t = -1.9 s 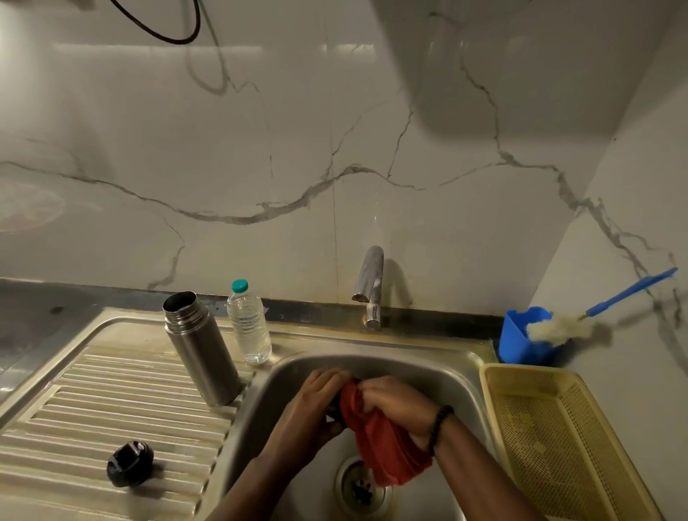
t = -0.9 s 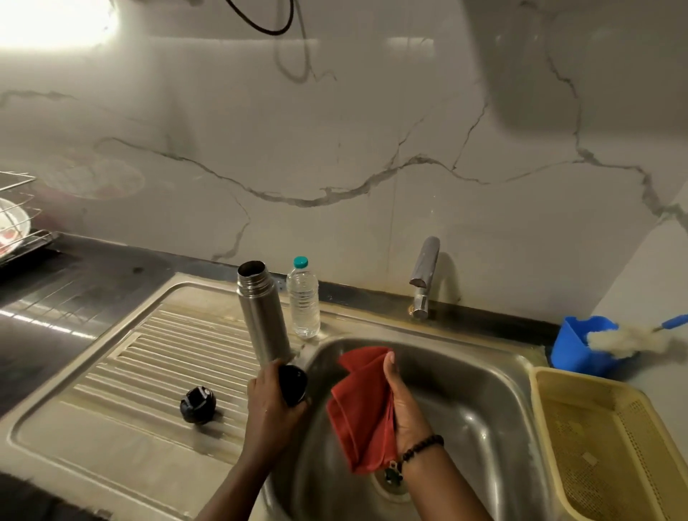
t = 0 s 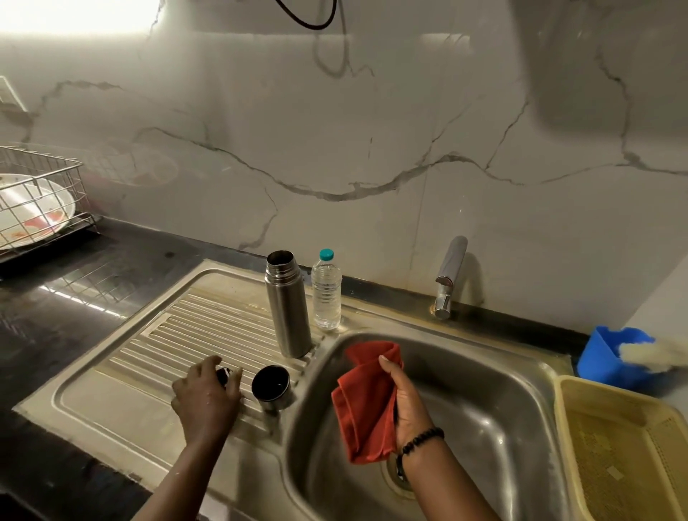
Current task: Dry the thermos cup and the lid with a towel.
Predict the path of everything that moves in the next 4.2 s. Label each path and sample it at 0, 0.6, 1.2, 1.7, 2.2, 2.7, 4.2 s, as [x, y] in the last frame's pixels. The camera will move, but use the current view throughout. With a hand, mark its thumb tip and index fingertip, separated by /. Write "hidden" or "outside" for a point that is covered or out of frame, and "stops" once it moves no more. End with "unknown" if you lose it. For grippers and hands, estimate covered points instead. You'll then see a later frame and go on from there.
red towel: [365, 403] [381, 383] [409, 317] [427, 405] [431, 375] [438, 361] [441, 362]
black thermos stopper lid: [221, 378] [324, 344] [378, 346] [426, 347] [426, 325] [419, 319] [433, 321]
left hand: [237, 378]/[220, 367] [328, 336]/[322, 335] [398, 322]/[407, 327] [440, 361]/[444, 334] [438, 343]/[432, 329] [428, 332]/[415, 317] [441, 337]/[440, 326]
right hand: [372, 360]/[356, 371] [427, 345]/[374, 347] [411, 324]/[406, 313] [424, 332]/[406, 344] [453, 311]/[433, 312] [461, 310]/[435, 307] [461, 320]/[443, 311]

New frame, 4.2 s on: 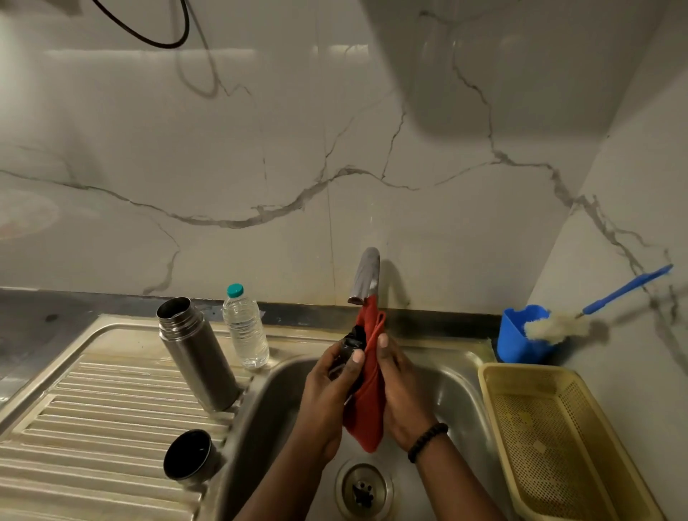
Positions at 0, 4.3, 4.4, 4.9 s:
red towel: [367, 387] hidden [361, 453] [276, 466]
black thermos stopper lid: [350, 346] hidden [287, 410] [142, 504]

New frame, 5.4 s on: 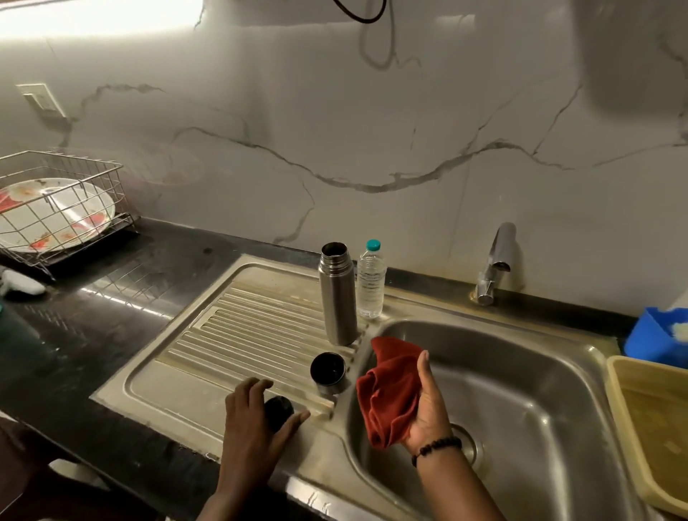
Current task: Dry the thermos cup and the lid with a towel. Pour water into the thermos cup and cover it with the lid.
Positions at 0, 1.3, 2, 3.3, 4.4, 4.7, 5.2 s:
red towel: [388, 392] [462, 399] [654, 415] [678, 441] stops
clear plastic water bottle: [371, 281] [371, 281] [371, 281] [371, 281] [432, 310] [451, 338] [440, 329]
teal bottle cap: [373, 245] [373, 245] [373, 245] [373, 245] [434, 268] [461, 269] [435, 283]
left hand: [304, 411]/[272, 386] [427, 343]/[432, 355] [614, 410]/[625, 419] [422, 365]/[434, 353] [443, 269]/[435, 259] [469, 277]/[480, 271] [456, 280]/[435, 280]
right hand: [417, 352]/[383, 360] [471, 406]/[463, 383] [670, 420]/[671, 409] [466, 403]/[462, 380] [402, 321]/[434, 276] [431, 321]/[452, 291] [414, 325]/[447, 301]

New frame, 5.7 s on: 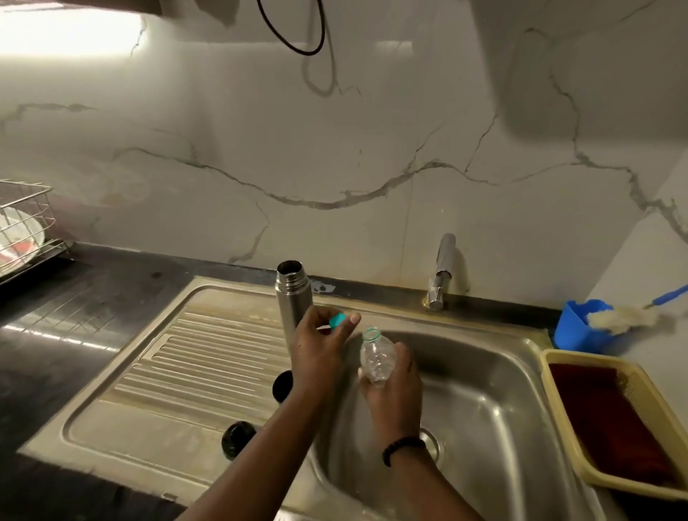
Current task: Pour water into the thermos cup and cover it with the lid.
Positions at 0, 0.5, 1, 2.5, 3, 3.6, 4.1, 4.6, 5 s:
steel thermos flask: [294, 301] [294, 301] [294, 301] [339, 291] [339, 289] [338, 287] [341, 286] stops
clear plastic water bottle: [378, 363] [370, 386] [363, 379] [421, 246] [403, 209] [393, 205] [396, 204] stops
teal bottle cap: [338, 320] [290, 486] [288, 489] hidden hidden hidden hidden hidden hidden
left hand: [357, 317]/[343, 317] [292, 486]/[309, 462] [294, 352]/[268, 322] [353, 305]/[339, 266] [354, 303]/[339, 268] [353, 300]/[335, 266] [356, 300]/[338, 266] [359, 299]/[341, 264] [364, 301]/[346, 265]
right hand: [354, 375]/[388, 346] [348, 396]/[376, 377] [338, 383]/[362, 359] [399, 249]/[367, 233] [370, 224]/[340, 220] [370, 219]/[337, 217] [375, 218]/[341, 213] [377, 213]/[341, 213] [384, 219]/[346, 216]

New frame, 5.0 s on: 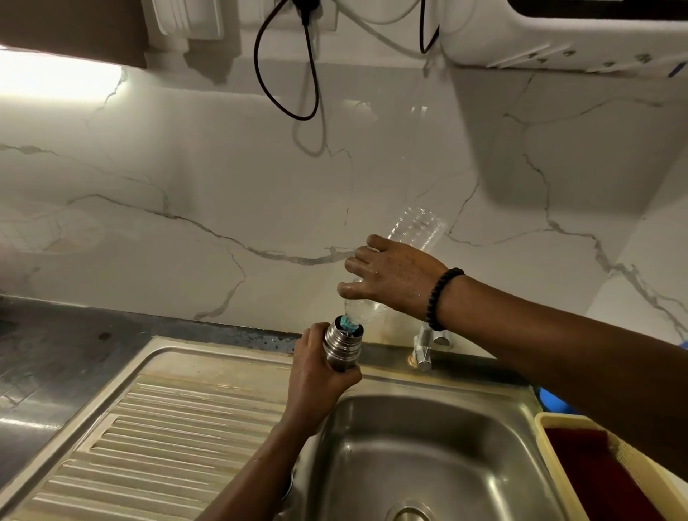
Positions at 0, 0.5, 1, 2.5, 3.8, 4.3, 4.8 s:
steel thermos flask: [339, 354] [342, 351] [335, 347] [257, 378] stops
clear plastic water bottle: [394, 265] [399, 261] [391, 254] [337, 374] [339, 458] [364, 472] [357, 485]
teal bottle cap: hidden hidden hidden hidden hidden outside [336, 454]
left hand: [360, 372]/[340, 332] [364, 372]/[341, 330] [357, 366]/[336, 326] [281, 367]/[255, 338] outside outside [333, 445]/[336, 436]
right hand: [382, 285]/[343, 281] [386, 282]/[348, 278] [376, 269]/[338, 270] [306, 371]/[332, 333] [315, 449]/[340, 402] [333, 467]/[355, 423] [334, 517]/[351, 446]

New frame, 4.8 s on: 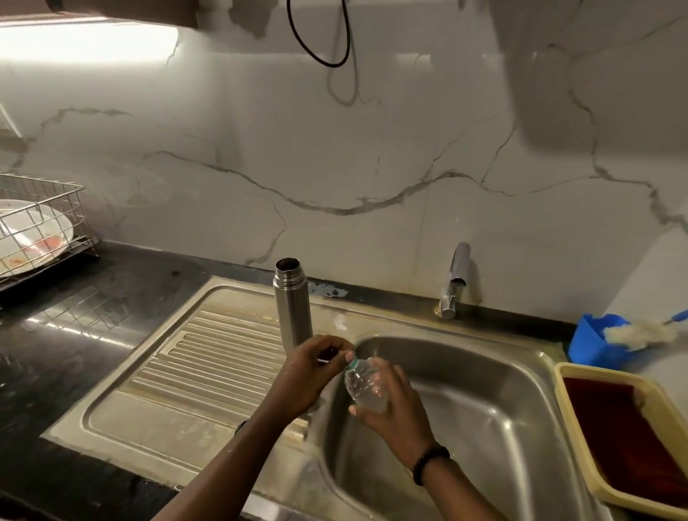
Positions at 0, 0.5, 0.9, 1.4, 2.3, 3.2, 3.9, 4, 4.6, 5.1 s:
black thermos stopper lid: [240, 430] [240, 430] [240, 430] [240, 430] [240, 430] [240, 430] [248, 424] [245, 393] [272, 247] [288, 252]
steel thermos flask: [292, 306] [292, 306] [292, 306] [292, 306] [292, 306] [292, 306] [292, 306] [292, 306] [294, 310] [302, 295]
clear plastic water bottle: [369, 392] [385, 393] [391, 379] [403, 345] [375, 329] [348, 299] stops
teal bottle cap: [350, 362] [364, 338] [382, 312] [391, 291] [378, 295] [348, 263] stops
left hand: [349, 356]/[352, 350] [362, 346]/[364, 324] [380, 316]/[380, 309] [398, 295]/[397, 297] [330, 340]/[337, 338] [283, 342]/[276, 334] [257, 447]/[260, 407] [258, 412]/[252, 380] [289, 254]/[273, 236] [297, 266]/[296, 241]
right hand: [348, 412]/[366, 361] [356, 393]/[368, 354] [364, 364]/[376, 333] [372, 338]/[396, 312] [359, 332]/[377, 302] [347, 321]/[368, 296] [326, 357]/[326, 341] [322, 354]/[323, 339] [275, 323]/[306, 282] [282, 305]/[300, 277]

